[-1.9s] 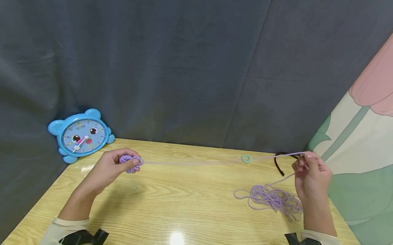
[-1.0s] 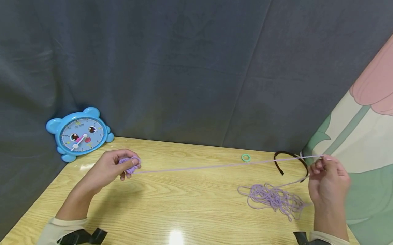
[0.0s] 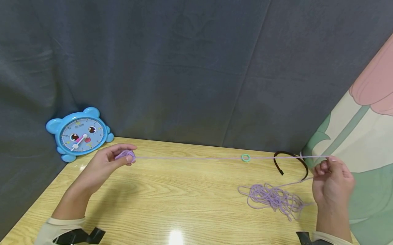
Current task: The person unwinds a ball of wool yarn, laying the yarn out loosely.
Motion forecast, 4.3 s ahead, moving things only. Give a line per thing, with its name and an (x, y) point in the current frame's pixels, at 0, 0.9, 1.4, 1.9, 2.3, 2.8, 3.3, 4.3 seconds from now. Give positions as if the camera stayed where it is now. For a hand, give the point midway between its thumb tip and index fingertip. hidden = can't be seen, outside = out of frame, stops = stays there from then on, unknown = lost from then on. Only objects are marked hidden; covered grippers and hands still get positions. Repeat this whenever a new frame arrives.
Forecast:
purple wool yarn: (127, 157) (118, 151) (127, 156) (129, 157) (128, 157) (129, 157) (130, 158) (136, 165)
left hand: (138, 153) (128, 144) (138, 150) (139, 151) (139, 150) (140, 151) (141, 151) (149, 162)
right hand: (332, 159) (334, 160) (315, 157) (256, 152) (208, 158) (172, 165) (151, 177) (195, 157)

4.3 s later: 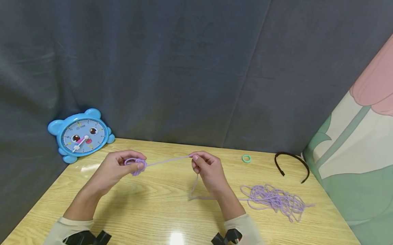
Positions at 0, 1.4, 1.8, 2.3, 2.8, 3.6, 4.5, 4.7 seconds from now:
purple wool yarn: (137, 166) (142, 166) (141, 164) (140, 160) (138, 160) (135, 157) (128, 153) (128, 152)
left hand: (149, 163) (149, 164) (148, 163) (146, 159) (144, 158) (140, 155) (133, 152) (132, 150)
right hand: (195, 158) (239, 158) (251, 156) (267, 152) (282, 153) (301, 153) (334, 159) (334, 159)

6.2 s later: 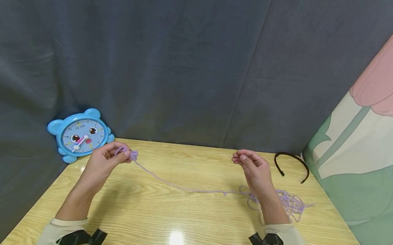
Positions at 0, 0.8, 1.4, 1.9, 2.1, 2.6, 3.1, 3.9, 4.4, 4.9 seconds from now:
right hand: (243, 155) (187, 162) (159, 177) (168, 181) (179, 175) (207, 167) (233, 160) (274, 154) (295, 153) (319, 156)

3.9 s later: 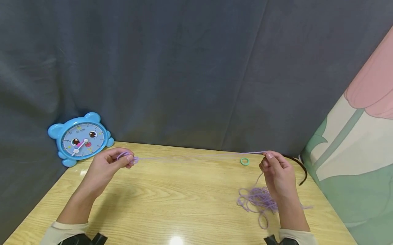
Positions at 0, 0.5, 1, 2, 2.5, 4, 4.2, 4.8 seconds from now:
purple wool yarn: (131, 159) (128, 157) (125, 156) (126, 157) (130, 159) (135, 161) (136, 161) (139, 163)
left hand: (138, 157) (137, 157) (136, 156) (135, 155) (140, 158) (146, 162) stops
right hand: (271, 155) (291, 154) (315, 157) (364, 168) (338, 164) (211, 158) (197, 163) (162, 174)

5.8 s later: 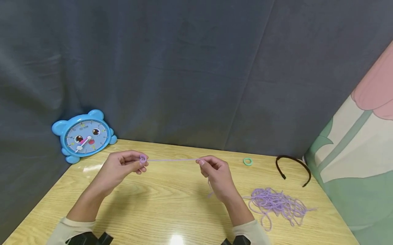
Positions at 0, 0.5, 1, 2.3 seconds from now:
purple wool yarn: (144, 160) (153, 161) (164, 158) (266, 201)
right hand: (202, 163) (216, 161) (233, 158) (274, 170)

